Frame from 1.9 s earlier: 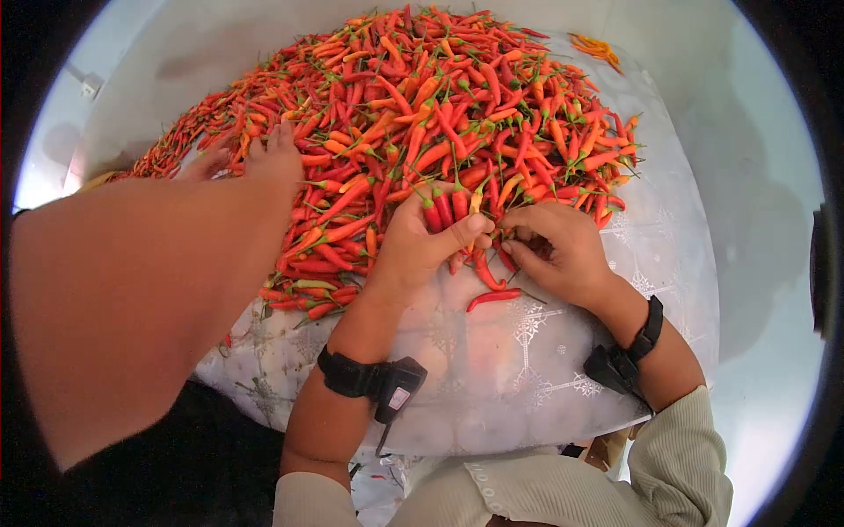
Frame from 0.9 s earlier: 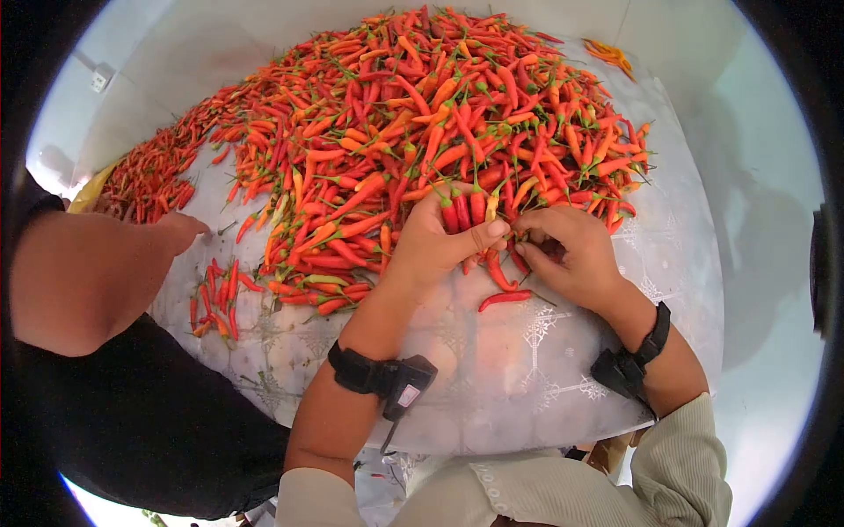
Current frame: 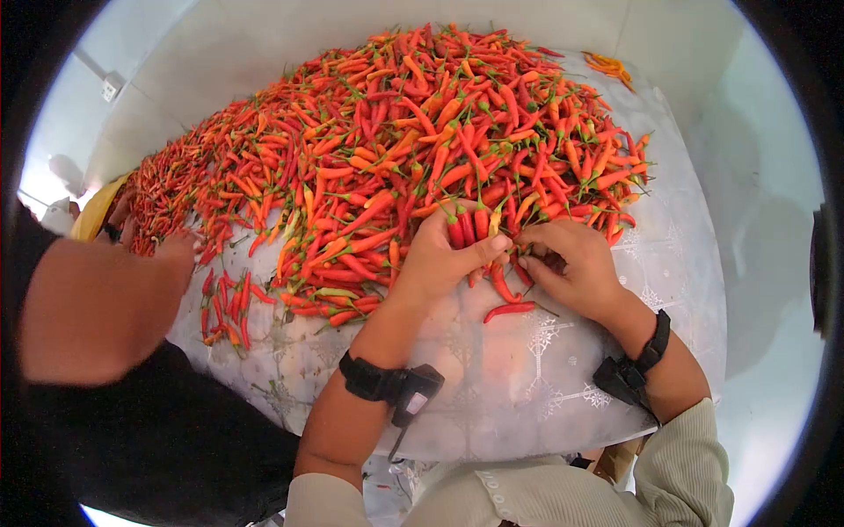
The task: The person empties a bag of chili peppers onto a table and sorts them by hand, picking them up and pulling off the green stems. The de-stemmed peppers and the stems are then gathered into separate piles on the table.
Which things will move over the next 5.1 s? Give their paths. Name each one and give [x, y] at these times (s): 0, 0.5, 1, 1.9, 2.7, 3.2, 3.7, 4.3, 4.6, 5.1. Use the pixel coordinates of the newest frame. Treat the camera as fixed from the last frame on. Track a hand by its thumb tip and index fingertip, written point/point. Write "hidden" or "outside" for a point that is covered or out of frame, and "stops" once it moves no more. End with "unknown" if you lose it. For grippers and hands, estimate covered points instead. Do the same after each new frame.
large heap of chili peppers: [433, 141] [433, 141] [442, 137] [418, 139] [415, 132] [400, 132] stops
left hand: [500, 238]/[486, 220] [506, 235]/[492, 218] [420, 310]/[359, 224] [450, 249]/[359, 178] [470, 221]/[452, 153] [485, 240]/[482, 220] [413, 231]/[414, 229] [409, 228]/[407, 226] [405, 225]/[401, 224] [394, 221]/[390, 219]
right hand: [532, 264]/[528, 242] [533, 260]/[539, 229] [589, 260]/[642, 170] [503, 266]/[551, 164] [529, 178]/[543, 131] [552, 190]/[552, 173] [435, 229]/[427, 202] [428, 215]/[420, 188] [312, 174]/[315, 154] [374, 183]/[373, 169]

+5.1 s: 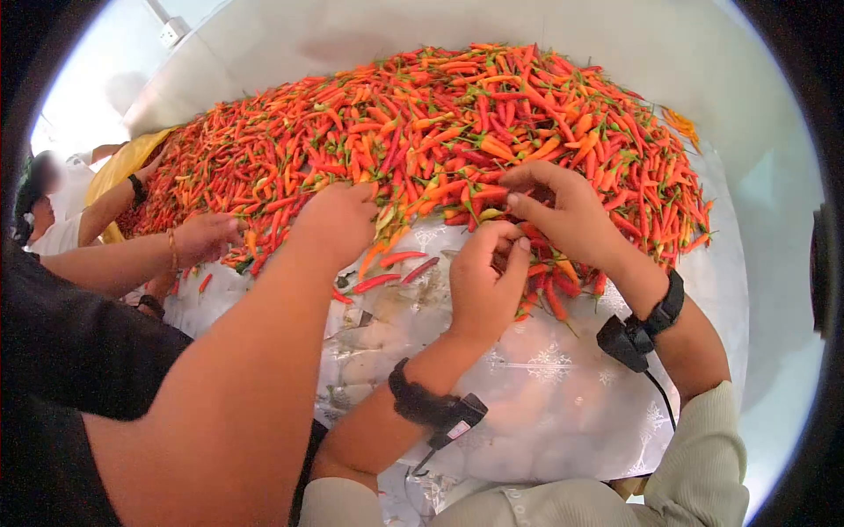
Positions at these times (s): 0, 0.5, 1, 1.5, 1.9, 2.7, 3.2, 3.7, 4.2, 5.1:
bright red chili pepper: hidden hidden [555, 265] [558, 263] [562, 261] [569, 261] [544, 238] [440, 188] [432, 183] [434, 185]
left hand: [524, 242]/[519, 239] [547, 262]/[542, 262] [554, 268]/[547, 256] [463, 175]/[450, 171] [457, 162]/[450, 167] [540, 217]/[533, 214] [540, 221]/[540, 211] [438, 189]/[435, 164] [425, 190]/[427, 170] [428, 189]/[428, 171]
right hand: [513, 198]/[508, 183] [573, 268]/[577, 257] [578, 272]/[584, 259] [579, 263]/[584, 252] [578, 263]/[584, 246] [567, 280]/[569, 244] [577, 268]/[566, 262] [575, 260]/[561, 265] stops

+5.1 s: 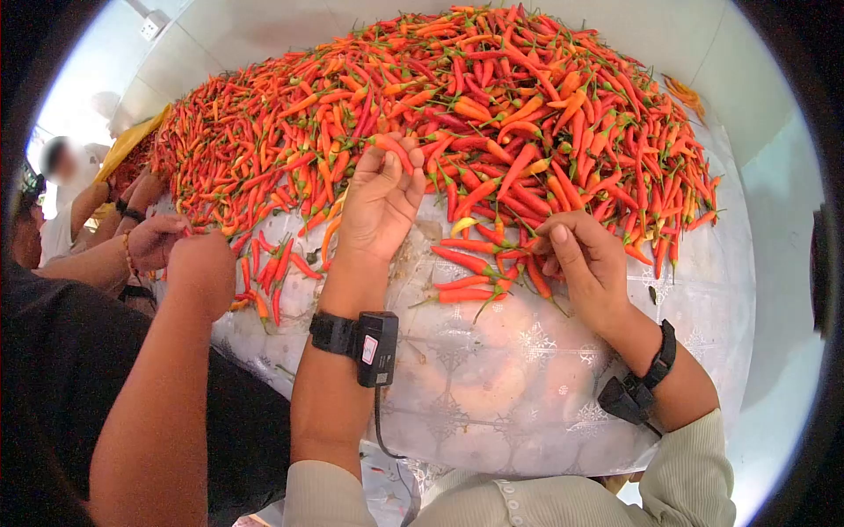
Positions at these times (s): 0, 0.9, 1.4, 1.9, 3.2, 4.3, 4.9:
bright red chili pepper: [397, 150] [346, 113] hidden hidden hidden hidden hidden
left hand: [390, 155]/[391, 136] [383, 156]/[392, 142] [446, 176]/[447, 165] [444, 174]/[445, 165] [446, 173]/[448, 167] [479, 183]/[508, 176] [466, 175]/[495, 168]
right hand: [558, 225]/[543, 236] [550, 232]/[545, 232] [542, 246]/[567, 259] [541, 247]/[573, 268] [577, 124]/[583, 117] [555, 208]/[550, 203] [558, 207]/[554, 238]

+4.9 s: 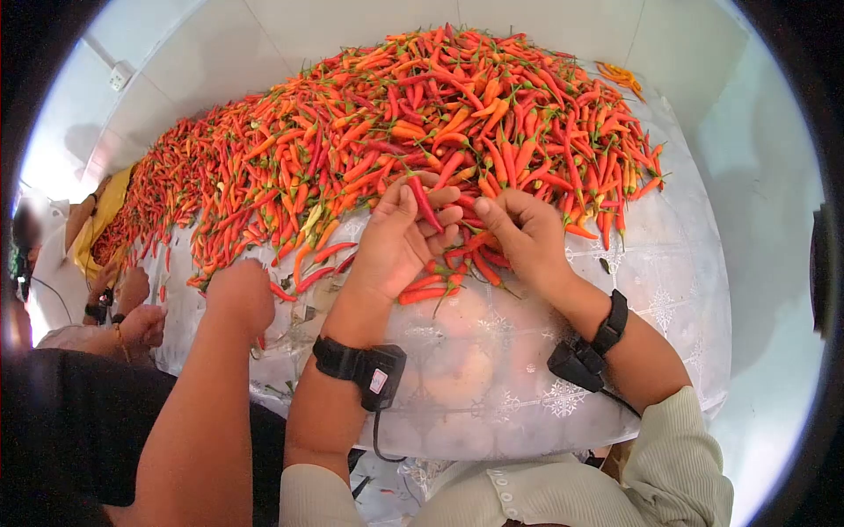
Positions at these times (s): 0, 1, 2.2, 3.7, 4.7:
dark red chili pepper: [425, 203] [421, 203] [480, 220] hidden hidden
left hand: [401, 188]/[426, 177] [401, 187]/[427, 173] [474, 228]/[469, 205] [375, 175]/[360, 170] [448, 221]/[443, 212]
right hand: [485, 200]/[489, 229] [501, 197]/[488, 242] [503, 198]/[499, 183] [489, 215]/[494, 191] [489, 226]/[494, 205]

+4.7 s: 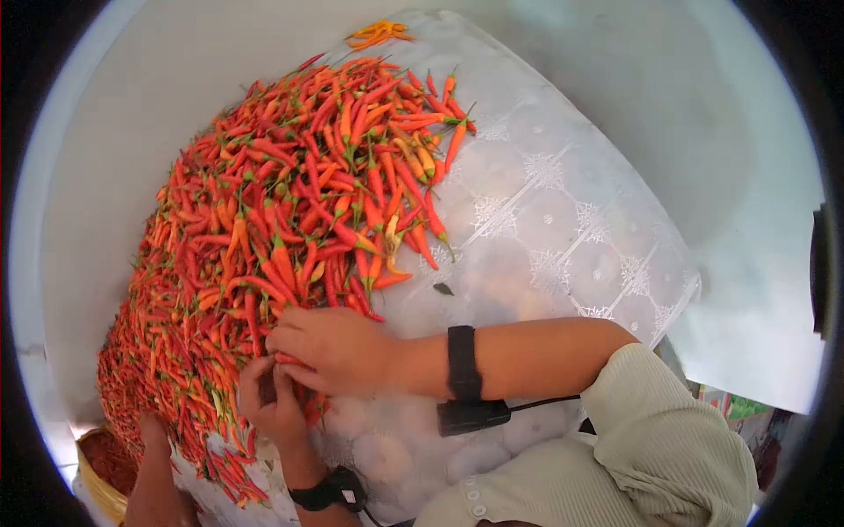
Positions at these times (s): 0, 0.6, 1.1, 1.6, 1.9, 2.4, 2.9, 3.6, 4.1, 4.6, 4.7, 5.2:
short orange-red chili pepper: [293, 361] [307, 363] [311, 356] [306, 351] [379, 303] [472, 225] [475, 221] [471, 214] [469, 262] [509, 177] [504, 186] [501, 199]
left hand: [276, 364]/[268, 358] [285, 363]/[279, 357] [287, 359]/[280, 353] [289, 356]/[271, 342] [244, 373]/[238, 369] [257, 392]/[255, 390] [260, 387]/[257, 386] [273, 382]/[270, 380] [273, 389]/[272, 385] [318, 401]/[315, 395] [339, 407]/[332, 400] [354, 419]/[345, 413]
right hand: [290, 368]/[280, 350] [296, 362]/[287, 348] [298, 364]/[284, 349] [292, 371]/[279, 358] [348, 328]/[353, 312] [498, 205]/[483, 198] [504, 219]/[490, 205] [495, 227]/[496, 212] [488, 279]/[488, 257] [518, 194]/[516, 173] [512, 201]/[509, 182] [509, 210]/[507, 196]

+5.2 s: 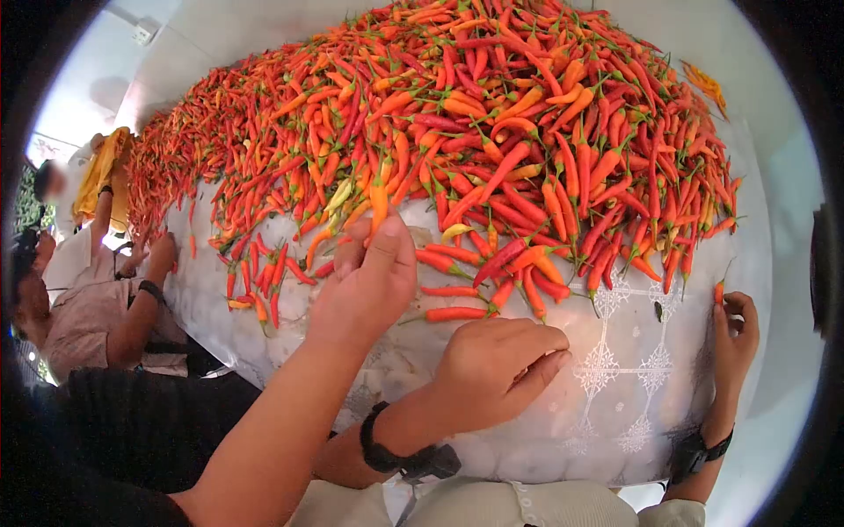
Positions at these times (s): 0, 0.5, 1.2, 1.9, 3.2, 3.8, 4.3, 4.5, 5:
green chili stem: [575, 358] [549, 331] [549, 333] [552, 335] hidden hidden hidden hidden hidden
orange chili pepper: hidden hidden hidden hidden [445, 257] [475, 274] [456, 272] [456, 272] [443, 258]
crimson chili pepper: [500, 260] [500, 260] [500, 260] [500, 260] [500, 260] [499, 271] [491, 254] [490, 257] [470, 240]
small green-stemmed chili pepper: hidden hidden hidden hidden hidden hidden [539, 271] [541, 260] [596, 246]
left hand: [558, 358]/[559, 346] [537, 306]/[531, 296] [540, 309]/[534, 305] [544, 320]/[539, 315] [442, 248]/[442, 226] [500, 280]/[486, 261] [482, 257]/[485, 246] [490, 259]/[480, 246] [461, 247]/[461, 239]
right hand: [721, 307]/[727, 298] [733, 306]/[736, 302] [558, 230]/[567, 210] [568, 232]/[587, 210] [546, 269]/[544, 248] [549, 276]/[551, 263] [533, 282]/[546, 259] [542, 273]/[551, 250] [588, 245]/[601, 220]

